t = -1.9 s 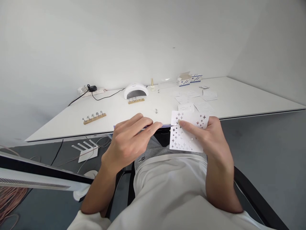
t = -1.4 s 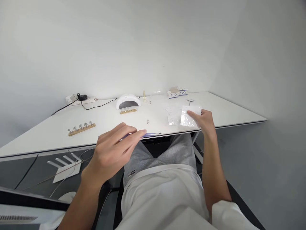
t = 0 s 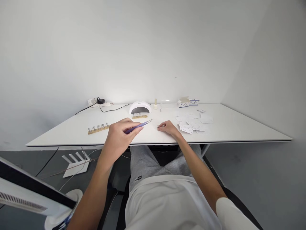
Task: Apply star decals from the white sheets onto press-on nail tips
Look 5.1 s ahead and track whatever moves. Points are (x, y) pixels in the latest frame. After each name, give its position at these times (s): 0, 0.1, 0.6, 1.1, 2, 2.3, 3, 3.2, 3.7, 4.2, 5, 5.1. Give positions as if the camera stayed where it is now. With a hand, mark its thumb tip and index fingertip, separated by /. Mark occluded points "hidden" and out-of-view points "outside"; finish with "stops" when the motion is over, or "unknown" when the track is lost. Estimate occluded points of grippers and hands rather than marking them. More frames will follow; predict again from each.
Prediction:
purple tweezers: (137, 127) (137, 127) (145, 133) (159, 140) (160, 142) (160, 142) (160, 142) (160, 142) (150, 132) (135, 126) (135, 139) (135, 139)
nail tip on small metal stand: (159, 127) (160, 125) (184, 125) (194, 134) (184, 137) (184, 137) (183, 137) (183, 137) (185, 137) (168, 143) (167, 140) (167, 140)
left hand: (142, 128)/(144, 126) (142, 128)/(144, 125) (150, 134)/(149, 133) (161, 140)/(162, 143) (161, 142)/(164, 145) (162, 142)/(164, 145) (161, 143)/(163, 146) (161, 143)/(163, 146) (151, 136)/(158, 132) (146, 127)/(144, 120) (149, 134)/(149, 137) (150, 135)/(149, 137)
right hand: (158, 124)/(158, 122) (159, 123)/(159, 122) (171, 126)/(171, 126) (178, 137)/(177, 135) (176, 138)/(174, 136) (176, 139)/(174, 136) (177, 138)/(174, 136) (177, 138)/(174, 136) (174, 138)/(172, 137) (165, 144)/(163, 144) stops

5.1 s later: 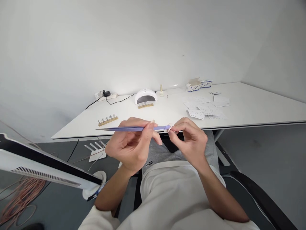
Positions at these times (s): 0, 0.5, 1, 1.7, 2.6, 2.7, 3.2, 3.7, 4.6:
purple tweezers: (135, 129) (128, 128) (134, 131) (132, 129) (133, 131) stops

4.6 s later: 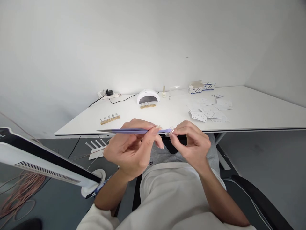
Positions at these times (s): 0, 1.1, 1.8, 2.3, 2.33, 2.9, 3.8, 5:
purple tweezers: (136, 132) (119, 125) (110, 124) (103, 122) (103, 123) (105, 121) (136, 117) (160, 127)
white star decal sheet: (212, 114) (212, 114) (212, 114) (212, 114) (212, 114) (212, 114) (214, 113) (181, 133)
nail tip on small metal stand: hidden hidden (179, 119) (172, 120) (172, 120) (175, 121) (174, 120) hidden
left hand: (154, 126)/(155, 132) (143, 118)/(144, 124) (139, 112)/(142, 121) (133, 113)/(134, 121) (133, 113)/(134, 120) (138, 111)/(137, 118) (151, 122)/(151, 115) (171, 126)/(163, 134)
right hand: (173, 134)/(172, 136) (173, 128)/(172, 125) (173, 120)/(174, 120) (169, 119)/(169, 118) (169, 119)/(170, 118) (173, 123)/(172, 122) (203, 115)/(214, 110) (179, 129)/(177, 129)

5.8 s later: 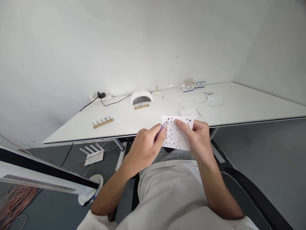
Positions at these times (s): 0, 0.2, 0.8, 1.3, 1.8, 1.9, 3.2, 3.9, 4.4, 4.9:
purple tweezers: (160, 130) (162, 132) (161, 132) (161, 132) (161, 133) (160, 133) (153, 129) (157, 133) stops
white star decal sheet: (177, 133) (177, 134) (175, 134) (174, 135) (171, 135) (171, 135) (177, 135) (171, 131) stops
left hand: (166, 129)/(162, 141) (167, 131)/(157, 143) (167, 132)/(157, 143) (167, 131)/(159, 144) (167, 131)/(158, 143) (167, 131)/(158, 143) (152, 131)/(161, 119) (152, 135)/(163, 129) (152, 136)/(163, 129) (155, 137)/(163, 130)
right hand: (176, 120)/(177, 130) (176, 121)/(182, 135) (176, 120)/(188, 138) (175, 121)/(187, 138) (175, 121)/(181, 136) (175, 121)/(181, 136) (182, 124)/(186, 135) (182, 126)/(195, 143) (184, 129)/(191, 142) (184, 129)/(193, 144)

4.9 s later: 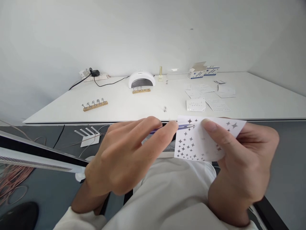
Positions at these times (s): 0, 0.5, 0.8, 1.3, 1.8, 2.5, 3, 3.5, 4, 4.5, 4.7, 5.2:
purple tweezers: (160, 130) (162, 127) (161, 128) (159, 128) (159, 122) (139, 112) (134, 111) (154, 117) (163, 124) (163, 125) (162, 126) (165, 126)
white star decal sheet: (207, 139) (207, 138) (207, 138) (204, 137) (213, 106) (220, 104) stops
left hand: (159, 133)/(173, 124) (159, 131)/(173, 125) (160, 131)/(172, 126) (156, 132)/(169, 126) (153, 126)/(163, 121) (136, 116)/(143, 111) (132, 116)/(138, 111) (159, 117)/(161, 120) (171, 126)/(171, 129) stops
right hand: (205, 126)/(217, 148) (205, 123)/(215, 146) (203, 124)/(213, 145) (201, 126)/(218, 148) (214, 95)/(220, 104) (178, 108)/(177, 105) (163, 108)/(165, 109) (184, 110)/(186, 108) (187, 115)/(190, 111) stops

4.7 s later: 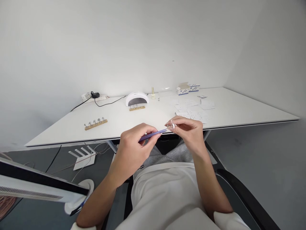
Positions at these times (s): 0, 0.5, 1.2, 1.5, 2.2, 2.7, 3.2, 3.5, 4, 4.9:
purple tweezers: (152, 135) (154, 135) (117, 119) (124, 121) (120, 127) (124, 129) (121, 130) (122, 131) (121, 131) (122, 133)
left hand: (158, 135)/(157, 137) (159, 136)/(157, 138) (120, 114)/(114, 112) (125, 112)/(114, 108) (133, 124)/(126, 118) (139, 127)/(132, 124) (138, 127)/(131, 125) (141, 129)/(135, 127) (139, 128)/(132, 127) (141, 130)/(138, 128)
right hand: (168, 127)/(169, 125) (169, 126)/(169, 125) (162, 131)/(163, 130) (160, 134)/(161, 133) (158, 136)/(159, 136) (158, 138)/(160, 138) (159, 137)/(161, 138) (159, 137)/(161, 138) (160, 137)/(161, 138) (161, 133)/(163, 135)

